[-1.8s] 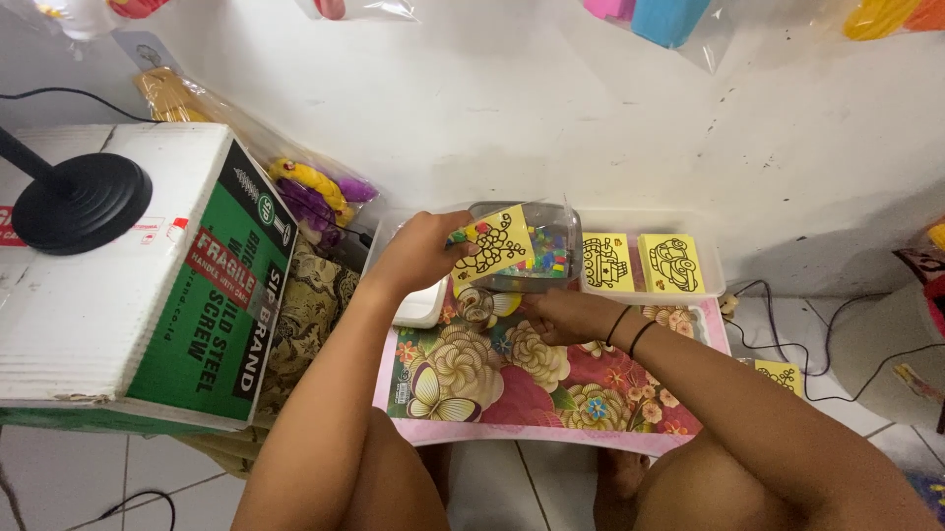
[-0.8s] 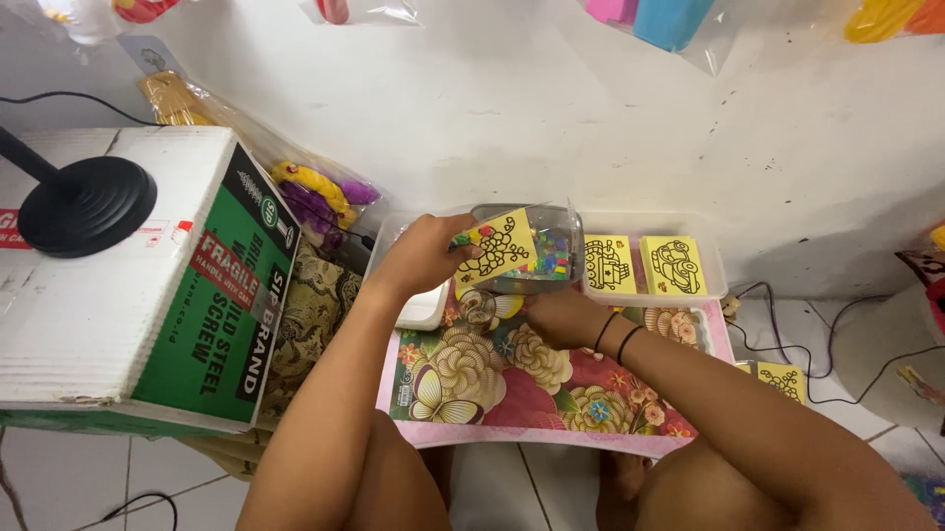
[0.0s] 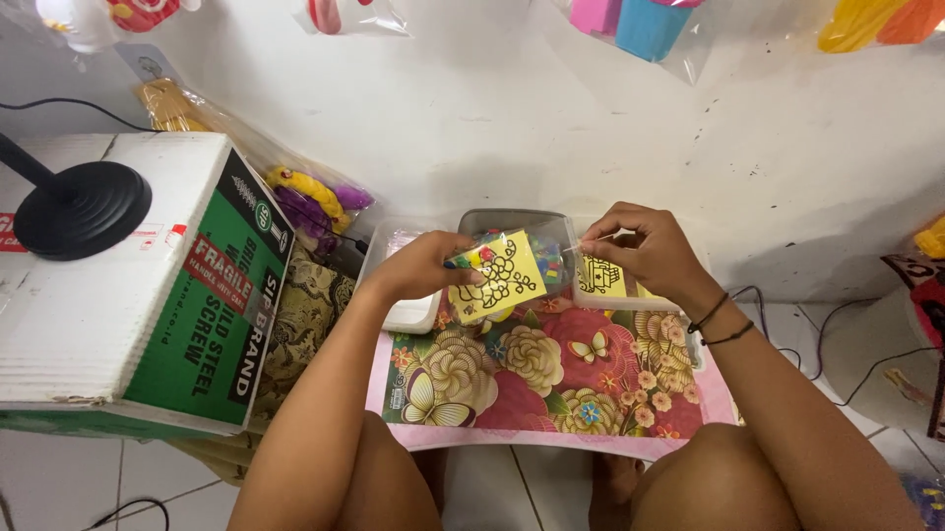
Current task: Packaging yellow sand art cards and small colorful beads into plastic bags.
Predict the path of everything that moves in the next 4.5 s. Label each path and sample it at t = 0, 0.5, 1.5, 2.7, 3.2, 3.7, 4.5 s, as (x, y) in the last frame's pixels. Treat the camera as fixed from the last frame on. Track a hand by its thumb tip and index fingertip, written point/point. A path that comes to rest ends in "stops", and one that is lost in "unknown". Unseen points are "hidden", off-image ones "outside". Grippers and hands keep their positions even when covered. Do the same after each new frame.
clear bag with yellow grape card and beads: (499, 276) (516, 287) (517, 286) (519, 287) (524, 252) (538, 280) (535, 264)
left hand: (472, 278)/(479, 264) (493, 291)/(498, 279) (494, 288)/(500, 278) (495, 290)/(504, 273) (505, 263)/(511, 242) (499, 247)/(488, 198) (497, 245)/(505, 233)
right hand: (587, 250)/(586, 239) (546, 288)/(544, 241) (566, 286)/(559, 269) (561, 263)/(543, 252) (570, 237)/(606, 161) (569, 250)/(578, 177) (566, 234)/(557, 225)

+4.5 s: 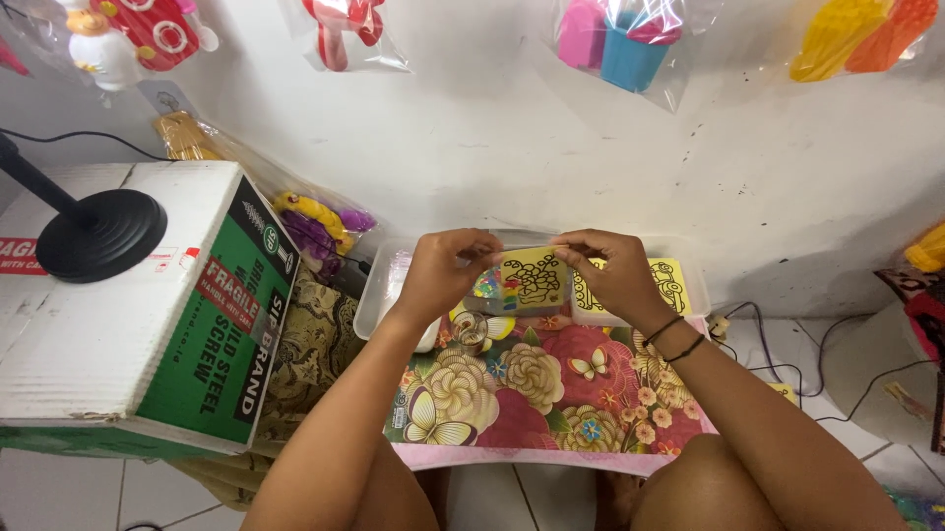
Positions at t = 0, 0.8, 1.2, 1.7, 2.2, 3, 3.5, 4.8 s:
clear bag with yellow grape card and beads: (532, 279) (529, 296) (523, 296) (524, 290) (580, 281) (686, 268) (782, 331) outside
left hand: (495, 261)/(502, 249) (508, 270)/(512, 243) (503, 267)/(514, 246) (498, 265)/(510, 242) (477, 315)/(483, 293) (471, 329)/(466, 317) (461, 329)/(465, 317) (413, 326)/(416, 320)
right hand: (561, 250)/(553, 241) (559, 253)/(552, 264) (558, 251)/(551, 258) (554, 263)/(551, 217) (600, 256)/(597, 221) (713, 234)/(718, 210) (817, 300)/(825, 300) outside

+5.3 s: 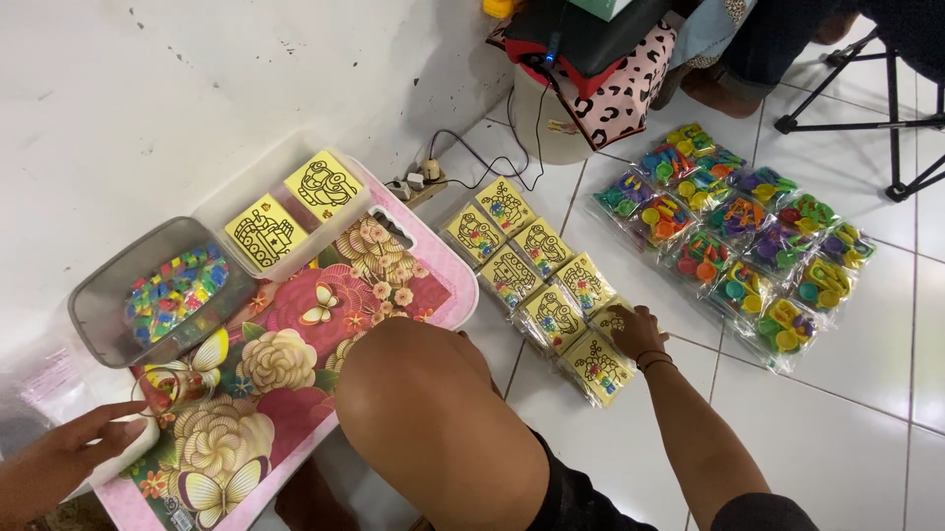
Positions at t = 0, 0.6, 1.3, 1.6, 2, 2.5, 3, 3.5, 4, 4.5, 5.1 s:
clear plastic bag: hidden hidden hidden hidden hidden (103, 384) (103, 384) (103, 384) (104, 380) (94, 320) (117, 309)
left hand: (126, 429)/(142, 416) (138, 424)/(157, 407) (110, 400)/(121, 388) (108, 416)/(107, 403) (148, 404)/(156, 395) (167, 416)/(166, 408) (151, 435)/(158, 421) (154, 414)/(160, 405) (98, 372)/(98, 370) (139, 375)/(134, 365) (78, 334)/outside
right hand: (615, 332)/(609, 310) (627, 314)/(613, 288) (314, 226)/(299, 214) (186, 400)/(211, 370) (253, 383)/(226, 347) (285, 374)/(292, 334) (280, 381)/(286, 340) (276, 386)/(290, 342) (215, 383)/(266, 332) (80, 283)/(160, 291) (141, 276)/(147, 268)

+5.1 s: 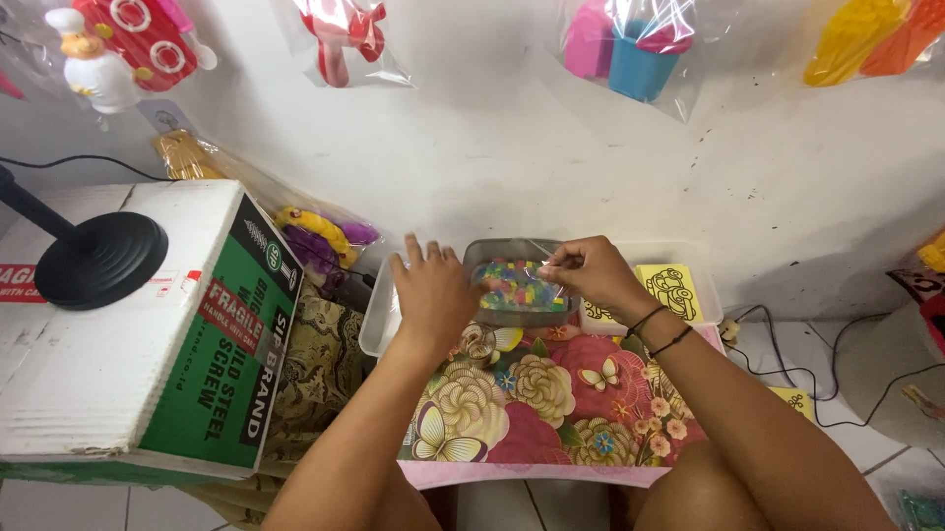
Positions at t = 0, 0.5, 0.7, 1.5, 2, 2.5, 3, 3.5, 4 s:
clear plastic bag: (517, 280) (517, 280) (518, 279) (516, 312) (506, 316) (510, 317) (508, 322) stops
left hand: (493, 280)/(444, 257) (514, 294)/(499, 266) (499, 295)/(500, 290) (508, 311)/(507, 305) (509, 286)/(506, 307) (504, 335)/(499, 320) (491, 335)/(484, 314) (482, 332)/(476, 318) (483, 334)/(474, 322)
right hand: (548, 273)/(549, 270) (538, 280)/(540, 279) (540, 275)/(541, 268) (537, 319)/(530, 322) (544, 308)/(518, 328) (548, 311)/(526, 294) (608, 278)/(604, 279) (652, 313)/(643, 304) (681, 294)/(669, 275)

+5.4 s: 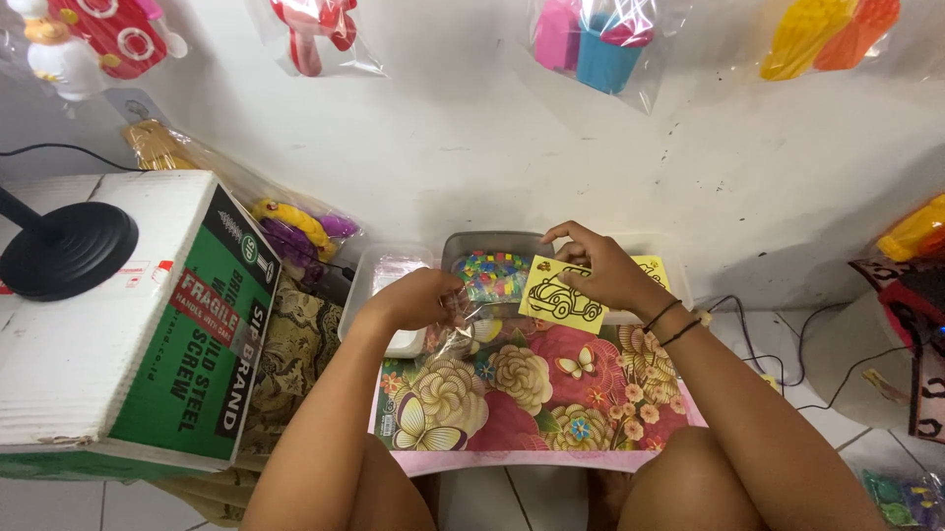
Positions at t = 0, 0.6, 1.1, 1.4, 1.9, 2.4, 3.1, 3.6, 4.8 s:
clear plastic bag: (465, 322) (473, 320) (490, 318) (492, 318) (501, 319) (511, 315) (521, 303) (521, 299) (511, 305)
yellow sand art card with car drawing: (565, 295) (549, 318) (543, 322) (544, 320) (548, 319) (552, 315) (538, 296) (536, 293) (497, 307)
left hand: (446, 327)/(449, 314) (466, 328)/(468, 312) (477, 335)/(480, 314) (475, 336)/(478, 315) (465, 330)/(466, 317) (470, 328)/(474, 310) (478, 318)/(478, 305) (480, 309)/(480, 296) (478, 308)/(474, 296)
right hand: (568, 277)/(546, 240) (547, 300)/(525, 260) (532, 309)/(514, 288) (535, 308)/(514, 291) (541, 304)/(547, 305) (546, 302)/(534, 281) (541, 288)/(539, 266) (548, 293)/(549, 289) (538, 298)/(547, 298)

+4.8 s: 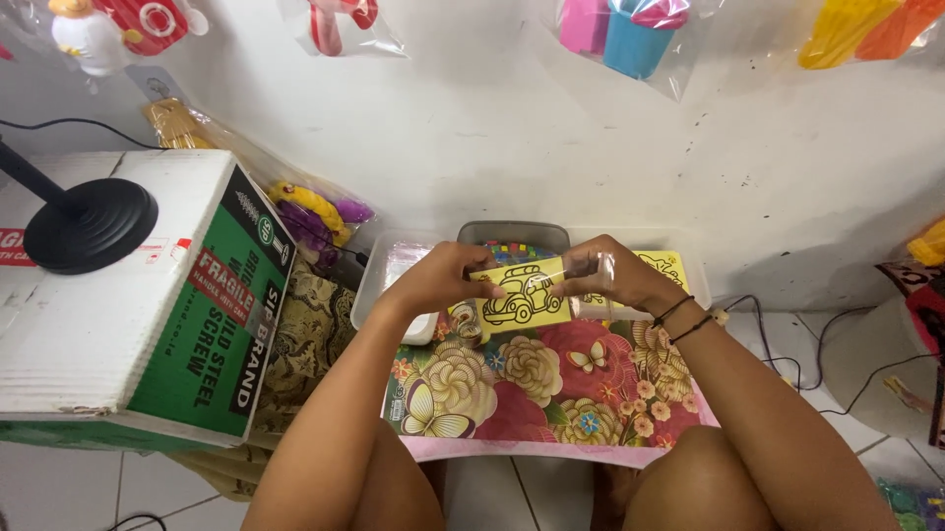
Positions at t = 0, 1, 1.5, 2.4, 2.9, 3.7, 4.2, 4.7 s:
clear plastic bag: (529, 295) (518, 308) (483, 290) (450, 320) (453, 315) (477, 308) (501, 305) (506, 306)
yellow sand art card with car drawing: (521, 296) (502, 315) (462, 293) (430, 322) (433, 317) (455, 311) (482, 310) (492, 312)
pinch of small colorful beads: hidden hidden hidden hidden hidden (543, 295) (506, 294) (499, 292)
left hand: (496, 297)/(492, 285) (493, 300)/(499, 294) (453, 279)/(458, 273) (428, 302)/(432, 297) (428, 298)/(433, 297) (445, 294)/(451, 292) (468, 295)/(469, 292) (478, 296)/(479, 294)
right hand: (557, 289)/(566, 289) (539, 309)/(545, 306) (574, 272)/(562, 276) (521, 316)/(525, 306) (526, 298)/(528, 294) (546, 291)/(543, 290) (534, 286)/(536, 258) (525, 293)/(528, 285)

